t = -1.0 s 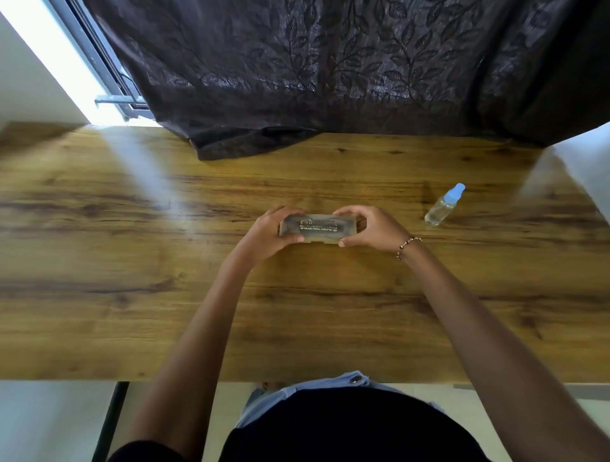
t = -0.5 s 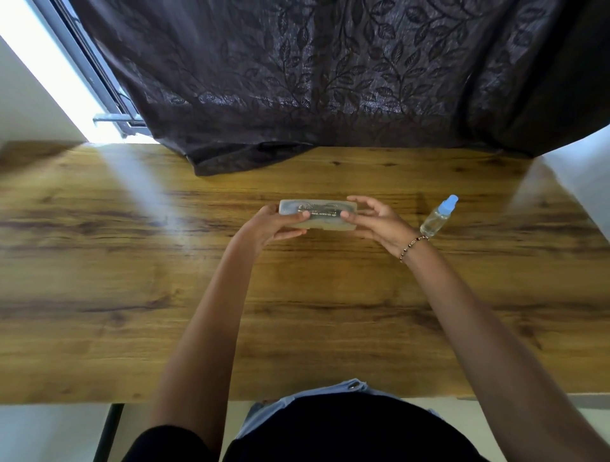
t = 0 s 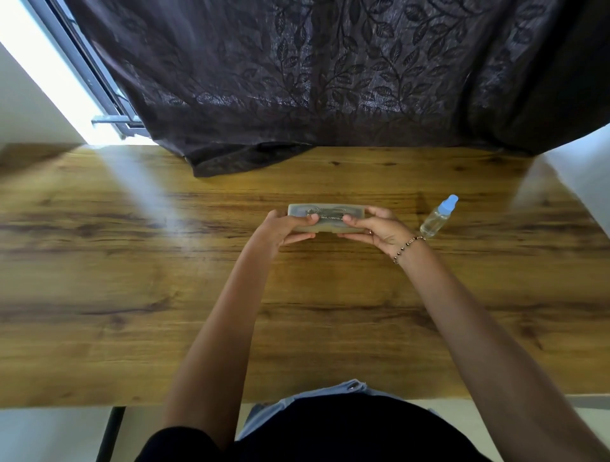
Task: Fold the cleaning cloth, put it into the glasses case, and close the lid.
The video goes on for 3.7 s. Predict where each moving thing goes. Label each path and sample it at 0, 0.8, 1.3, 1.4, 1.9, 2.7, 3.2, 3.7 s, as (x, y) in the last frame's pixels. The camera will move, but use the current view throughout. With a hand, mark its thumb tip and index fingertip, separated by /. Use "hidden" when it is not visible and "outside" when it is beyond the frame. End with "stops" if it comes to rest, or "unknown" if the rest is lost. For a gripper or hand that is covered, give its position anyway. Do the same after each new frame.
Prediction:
translucent plastic glasses case: (326, 218) (359, 199) (351, 205) (351, 204) (360, 205) stops
small clear spray bottle with blue cap: (437, 218) (437, 218) (437, 218) (437, 218) (437, 218) (439, 216) (410, 198) (405, 197)
left hand: (321, 217)/(299, 213) (341, 211)/(322, 193) (331, 217)/(318, 193) (331, 215)/(317, 192) (357, 196)/(349, 182) (389, 207)/(393, 192) (340, 194)/(338, 176) (335, 193)/(331, 177)
right hand: (342, 221)/(346, 211) (373, 199)/(386, 192) (364, 207)/(379, 198) (364, 206)/(379, 198) (388, 207)/(396, 201) (439, 216)/(447, 209) (409, 196)/(415, 189) (406, 193)/(415, 181)

